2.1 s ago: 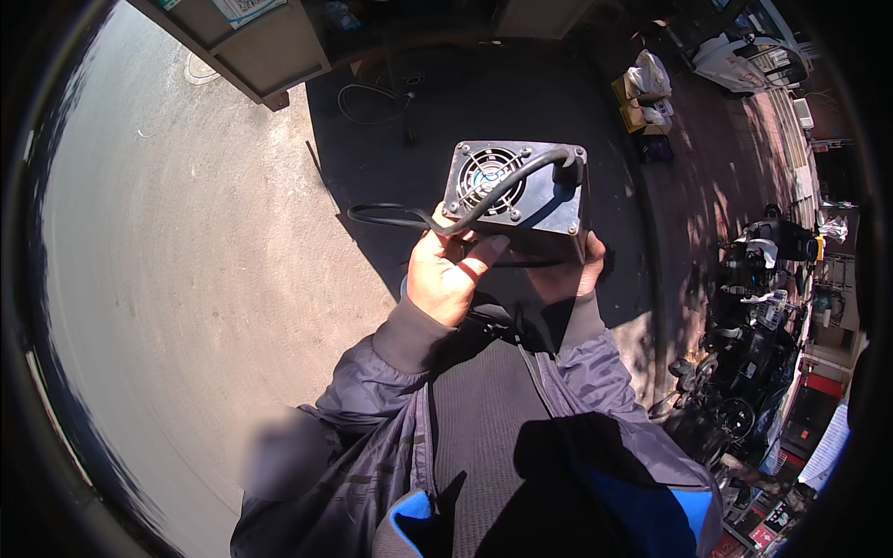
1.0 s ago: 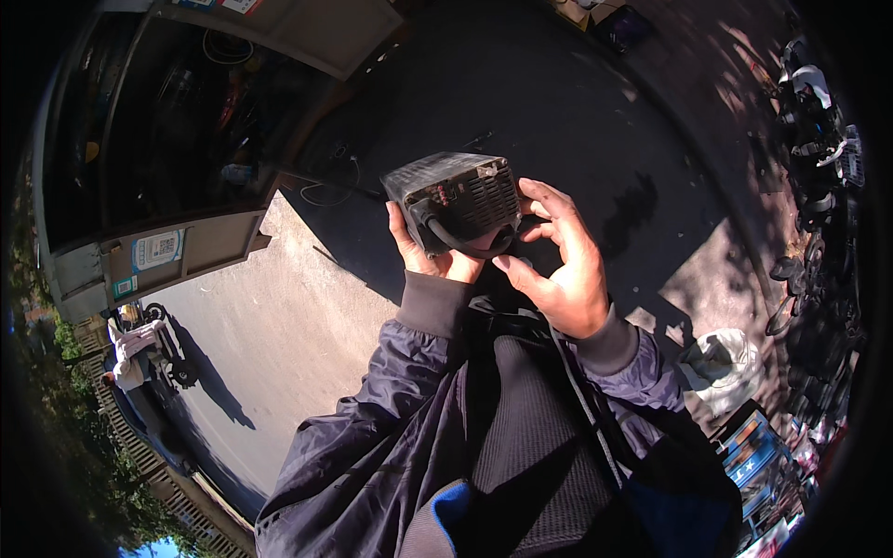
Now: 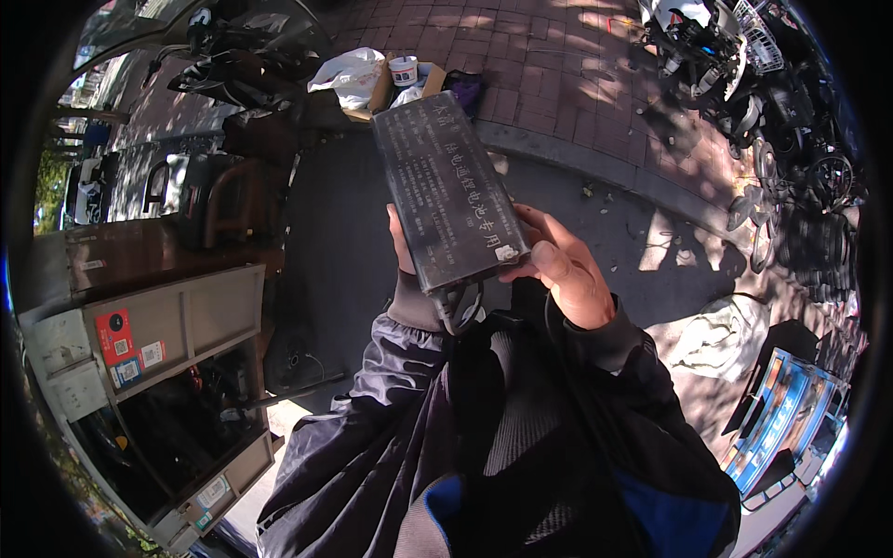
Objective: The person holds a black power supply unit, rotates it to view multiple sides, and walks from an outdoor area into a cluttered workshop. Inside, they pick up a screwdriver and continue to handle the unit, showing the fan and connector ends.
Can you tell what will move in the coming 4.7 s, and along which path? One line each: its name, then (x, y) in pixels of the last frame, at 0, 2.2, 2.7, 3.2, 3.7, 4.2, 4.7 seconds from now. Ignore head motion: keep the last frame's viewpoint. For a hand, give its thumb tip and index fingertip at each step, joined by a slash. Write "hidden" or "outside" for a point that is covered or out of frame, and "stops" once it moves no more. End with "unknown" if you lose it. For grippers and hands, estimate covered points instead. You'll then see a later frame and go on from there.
black power supply unit: (446, 191) outside hidden hidden hidden hidden hidden
left hand: (392, 198)/(469, 172) outside unknown
right hand: (536, 244)/(510, 207) outside unknown

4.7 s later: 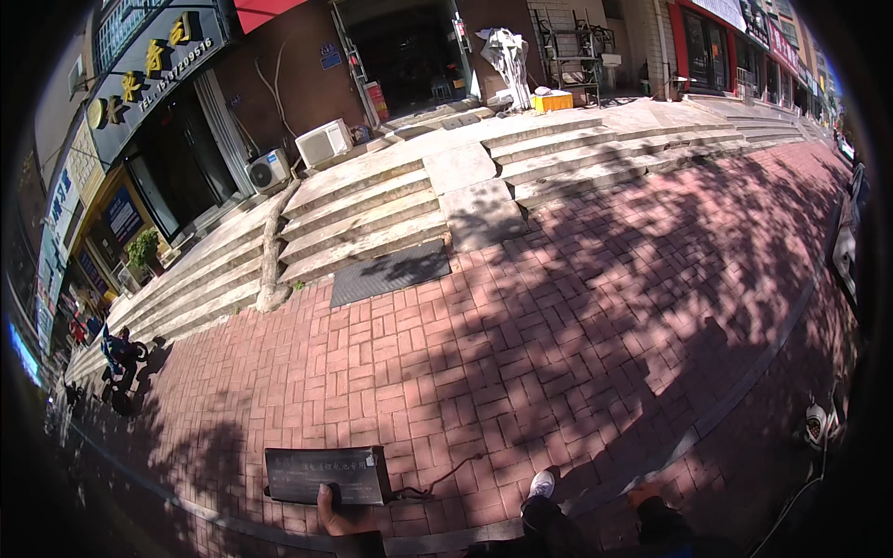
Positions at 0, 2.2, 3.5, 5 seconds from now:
black power supply unit: (328, 476) (402, 80) (396, 70) (389, 61)
left hand: (321, 486)/(331, 467) (400, 77)/(400, 81) (394, 67)/(394, 71) (386, 59)/(388, 63)
right hand: (627, 490)/(631, 488) (485, 116)/(487, 117) (461, 97)/(462, 98) (428, 76)/(429, 77)

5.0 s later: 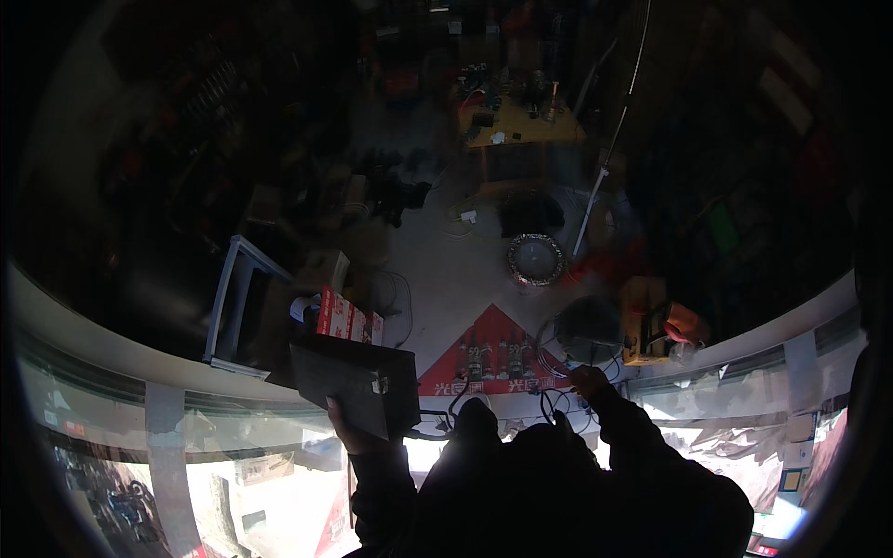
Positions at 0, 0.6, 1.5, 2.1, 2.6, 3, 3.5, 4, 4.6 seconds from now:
black power supply unit: (354, 384) (342, 255) (348, 126) (341, 104) (349, 104) (347, 94) (339, 93) (343, 91) (351, 89)
left hand: (328, 400)/(355, 365) (316, 255)/(340, 243) (332, 123)/(346, 125) (327, 100)/(338, 103) (337, 99)/(348, 106) (336, 90)/(347, 96) (328, 87)/(338, 94) (333, 84)/(341, 91) (340, 82)/(351, 89)
right hand: (571, 387)/(570, 385) (582, 354)/(582, 356) (546, 213)/(547, 217) (520, 197)/(520, 200) (529, 123)/(529, 124) (493, 93)/(493, 95) (497, 85)/(499, 87) (513, 129)/(516, 130) (503, 138)/(506, 140)

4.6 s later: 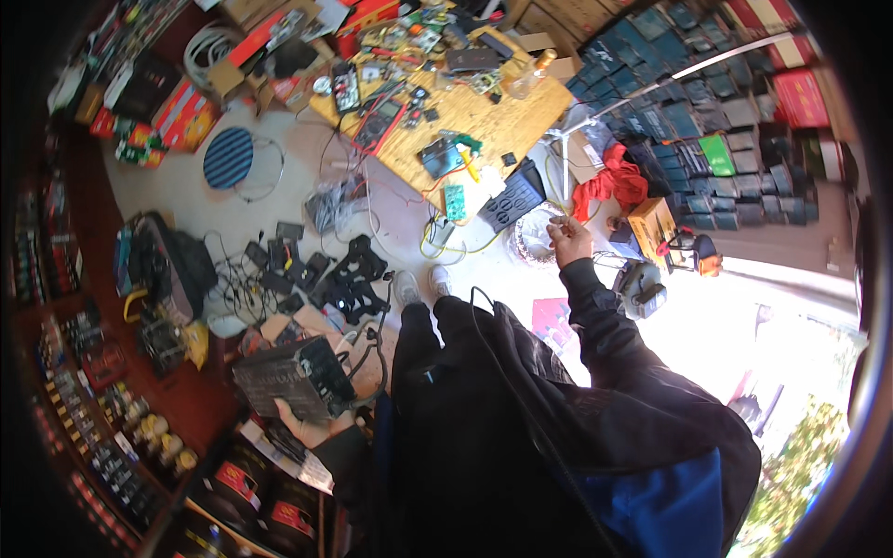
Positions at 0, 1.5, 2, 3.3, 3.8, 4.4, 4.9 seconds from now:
black power supply unit: (293, 379) (251, 367) (229, 330) (227, 298) (229, 291) (231, 296) (241, 350)
left hand: (275, 400)/(285, 371) (227, 385)/(241, 357) (204, 343)/(223, 325) (202, 306)/(221, 293) (202, 298)/(222, 289) (208, 307)/(230, 291) (225, 371)/(244, 343)
right hand: (550, 228)/(552, 225) (503, 151)/(510, 143) (485, 97)/(491, 91) (479, 96)/(485, 90) (479, 96)/(485, 90) (475, 99)/(481, 94) (459, 96)/(464, 87)

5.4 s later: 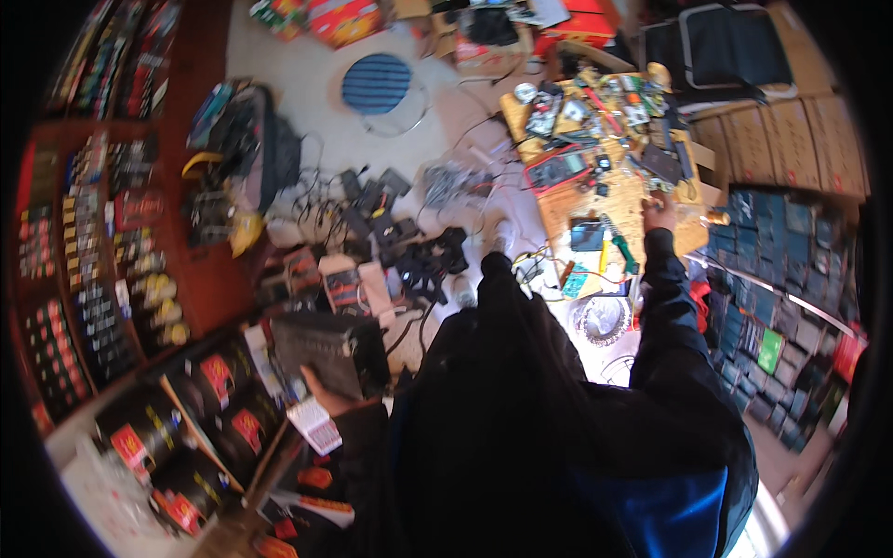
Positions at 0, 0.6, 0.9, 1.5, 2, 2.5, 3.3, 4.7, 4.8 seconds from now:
black power supply unit: (329, 353) (317, 384) (318, 383) (320, 340) (316, 323) (302, 291) (306, 283) (321, 306) (321, 304)
left hand: (303, 365)/(326, 335) (294, 402)/(306, 378) (297, 401)/(309, 376) (289, 355)/(306, 332) (284, 337)/(296, 321) (270, 294)/(281, 285) (280, 282)/(277, 283) (299, 301)/(290, 309) (301, 300)/(292, 308)
right hand: (642, 199)/(650, 193) (635, 194)/(641, 184) (629, 192)/(635, 185) (637, 184)/(642, 179) (639, 172)/(645, 167) (650, 197)/(653, 194) (652, 197)/(654, 195) (653, 184)/(655, 182) (656, 186)/(658, 185)

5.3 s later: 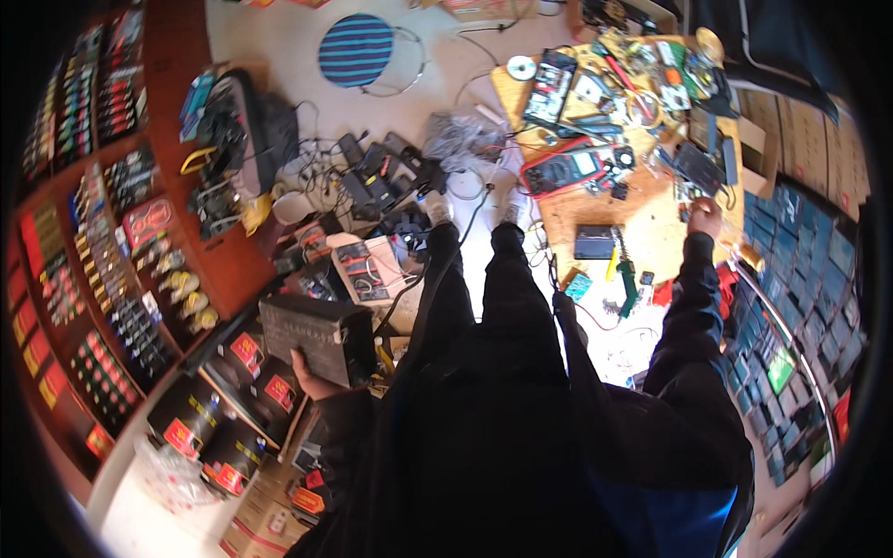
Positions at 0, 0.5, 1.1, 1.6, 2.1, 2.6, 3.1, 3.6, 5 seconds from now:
black power supply unit: (317, 339) (266, 359) (221, 414) (233, 407) (236, 385) (246, 379) (254, 380) (261, 391) (406, 365)
left hand: (292, 352)/(310, 325) (246, 383)/(266, 349) (220, 407)/(224, 408) (232, 426)/(230, 394) (229, 396)/(232, 378) (235, 402)/(248, 366) (239, 404)/(251, 378) (250, 411)/(264, 376) (419, 397)/(413, 371)
right hand: (694, 203)/(696, 199) (699, 184)/(700, 176) (611, 153)/(616, 138) (616, 165)/(627, 153) (603, 166)/(607, 152) (580, 167)/(586, 148) (539, 143)/(541, 126) (442, 77)/(438, 63) (236, 141)/(232, 145)

